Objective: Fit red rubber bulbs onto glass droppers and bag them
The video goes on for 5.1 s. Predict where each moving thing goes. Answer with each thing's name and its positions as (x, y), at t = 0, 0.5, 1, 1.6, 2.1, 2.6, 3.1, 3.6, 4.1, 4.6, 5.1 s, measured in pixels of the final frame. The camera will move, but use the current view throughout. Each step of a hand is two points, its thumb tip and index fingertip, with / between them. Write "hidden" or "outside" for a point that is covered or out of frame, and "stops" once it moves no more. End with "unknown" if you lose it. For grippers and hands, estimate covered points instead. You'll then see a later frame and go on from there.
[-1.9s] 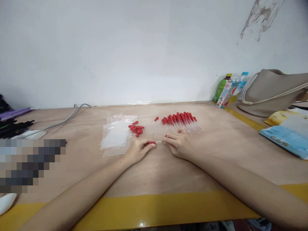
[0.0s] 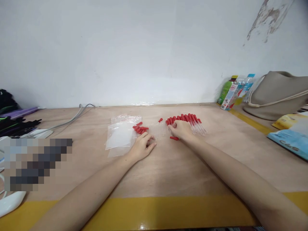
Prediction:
red rubber bulb: (174, 138) (163, 137) (152, 137) (151, 139) (150, 137) (153, 138) (154, 142) (155, 146) (155, 144) (183, 118) hidden
clear glass dropper tube: hidden hidden hidden (165, 129) (169, 131) (162, 138) (163, 142) (164, 144) (162, 143) (183, 127) hidden
left hand: (155, 144)/(155, 141) (155, 143)/(155, 141) (155, 139)/(154, 136) (154, 140)/(155, 138) (154, 139)/(153, 136) (155, 139)/(156, 137) (157, 144)/(158, 143) (159, 147)/(160, 145) (157, 145)/(159, 144) (153, 143)/(154, 136) (154, 143)/(154, 140)
right hand: (171, 126)/(174, 130) (170, 136)/(172, 137) (164, 129)/(165, 131) (163, 125)/(165, 126) (170, 131)/(168, 130) (166, 141)/(163, 139) (167, 143)/(163, 143) (165, 143)/(167, 146) (162, 143)/(162, 147) (183, 122)/(182, 127) (172, 120)/(174, 123)

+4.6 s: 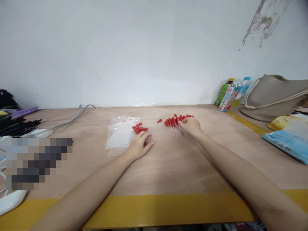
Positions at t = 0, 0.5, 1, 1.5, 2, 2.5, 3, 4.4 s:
red rubber bulb: (159, 121) (159, 121) (160, 121) (174, 133) (174, 134) (175, 134) (169, 141) (170, 142)
clear glass dropper tube: hidden hidden hidden hidden hidden (159, 129) (160, 140) (160, 142)
left hand: (153, 143)/(153, 137) (153, 143)/(153, 140) (153, 144)/(153, 143) (159, 138)/(159, 137) (167, 126)/(161, 126) (156, 130)/(156, 130) (153, 142)/(158, 139) (156, 144)/(157, 141)
right hand: (181, 123)/(181, 128) (171, 121)/(173, 124) (161, 121)/(159, 122) (173, 134)/(173, 134) (173, 135)/(172, 135) (173, 136)/(172, 135) (167, 142)/(164, 141) (167, 144)/(166, 143)

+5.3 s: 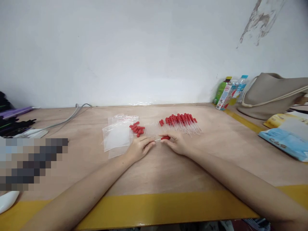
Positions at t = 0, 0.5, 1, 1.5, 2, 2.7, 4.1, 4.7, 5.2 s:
red rubber bulb: (166, 138) (168, 118) hidden hidden hidden hidden hidden hidden hidden
clear glass dropper tube: (157, 140) (166, 128) hidden hidden hidden hidden hidden hidden hidden
red rubber bulb: (136, 123) (136, 123) (136, 123) (136, 123) (137, 120) (149, 135) (152, 145) stops
clear glass dropper tube: hidden hidden hidden (158, 131) (165, 133) (161, 137) (160, 144) stops
left hand: (154, 144)/(156, 140) (150, 142)/(150, 136) (149, 142)/(148, 141) (149, 141)/(148, 140) (136, 122)/(138, 121) (149, 136)/(151, 134) (155, 146)/(156, 146) stops
right hand: (162, 140)/(160, 137) (167, 114)/(166, 114) (159, 124)/(161, 126) (159, 126)/(161, 128) (167, 137)/(166, 135) (165, 140)/(163, 139) (164, 144)/(162, 145) (165, 142)/(164, 144) (161, 143)/(163, 147)

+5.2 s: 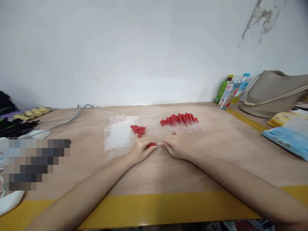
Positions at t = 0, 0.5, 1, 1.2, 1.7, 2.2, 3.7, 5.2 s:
clear glass dropper tube: (160, 144) (172, 129) hidden hidden hidden hidden hidden hidden
red rubber bulb: hidden hidden hidden hidden hidden (138, 126) (153, 144) (173, 119)
clear glass dropper tube: hidden hidden hidden hidden (161, 133) (167, 139) (161, 144) (171, 128)
left hand: (157, 147)/(158, 145) (153, 145)/(154, 143) (154, 145)/(153, 145) (153, 145)/(153, 145) (151, 142)/(151, 141) (143, 127)/(141, 127) (155, 146)/(157, 147) (154, 146)/(154, 143)
right hand: (162, 143)/(164, 147) (172, 124)/(175, 130) (167, 124)/(170, 127) (161, 124)/(164, 128) (164, 133)/(166, 135) (167, 141)/(171, 143) (164, 144)/(161, 145) (173, 121)/(173, 125)

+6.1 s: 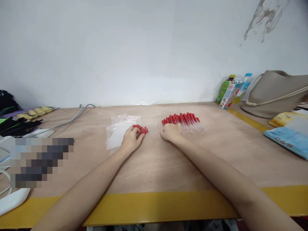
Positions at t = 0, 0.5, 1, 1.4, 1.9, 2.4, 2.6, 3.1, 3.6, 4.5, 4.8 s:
red rubber bulb: (140, 132) (143, 135) (153, 142) (154, 139) (156, 147) (156, 148) (155, 145) (170, 120) hidden hidden hidden
clear glass dropper tube: (161, 131) (165, 133) (162, 142) (163, 141) (164, 145) (164, 147) (163, 146) (169, 129) hidden hidden hidden
red rubber bulb: hidden hidden hidden hidden hidden hidden hidden hidden (145, 132) (147, 134) (152, 137)
clear glass dropper tube: hidden hidden hidden hidden hidden hidden hidden hidden hidden (161, 125) (165, 136)
left hand: (143, 134)/(141, 134) (144, 138)/(145, 137) (156, 143)/(157, 143) (156, 141)/(156, 141) (158, 147)/(159, 148) (160, 150)/(160, 148) (159, 148)/(160, 146) (148, 140)/(147, 136) (146, 136)/(146, 131) (145, 138)/(149, 132) (151, 140)/(155, 137)
right hand: (163, 130)/(165, 132) (170, 134)/(168, 133) (169, 144)/(168, 144) (169, 143)/(167, 143) (170, 145)/(168, 147) (166, 146)/(167, 151) (165, 146)/(167, 150) (169, 123)/(171, 129) (162, 124)/(165, 127) (162, 126)/(162, 125) (171, 140)/(166, 138)

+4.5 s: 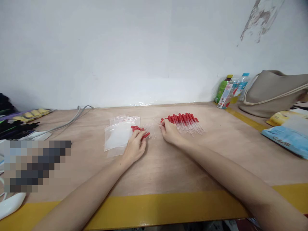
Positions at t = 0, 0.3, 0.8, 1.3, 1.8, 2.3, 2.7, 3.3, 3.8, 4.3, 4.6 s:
red rubber bulb: (146, 135) (151, 138) (151, 139) (153, 145) (153, 147) (154, 143) (169, 119) hidden hidden hidden hidden
clear glass dropper tube: (160, 126) (164, 136) (160, 140) (162, 144) (161, 146) (162, 145) (168, 128) hidden hidden hidden hidden
red rubber bulb: hidden (143, 131) (143, 131) (143, 131) (143, 131) (143, 131) (143, 131) (143, 131) (143, 131) (154, 144) (158, 144)
clear glass dropper tube: hidden hidden hidden hidden hidden hidden hidden hidden (153, 133) (166, 133) (165, 136)
left hand: (144, 139)/(148, 133) (150, 141)/(154, 138) (154, 141)/(154, 140) (155, 146)/(157, 146) (157, 148)/(158, 148) (155, 147)/(157, 141) (153, 146)/(153, 146) (152, 147)/(153, 147) (143, 133)/(143, 133) (148, 143)/(152, 143) (157, 144)/(159, 136)
right hand: (161, 126)/(160, 125) (171, 141)/(165, 138) (165, 145)/(162, 142) (167, 146)/(163, 145) (164, 146)/(163, 148) (165, 146)/(166, 150) (168, 122)/(170, 128) (158, 127)/(160, 130) (156, 130)/(156, 132) (171, 136)/(169, 136) (171, 139)/(167, 137)

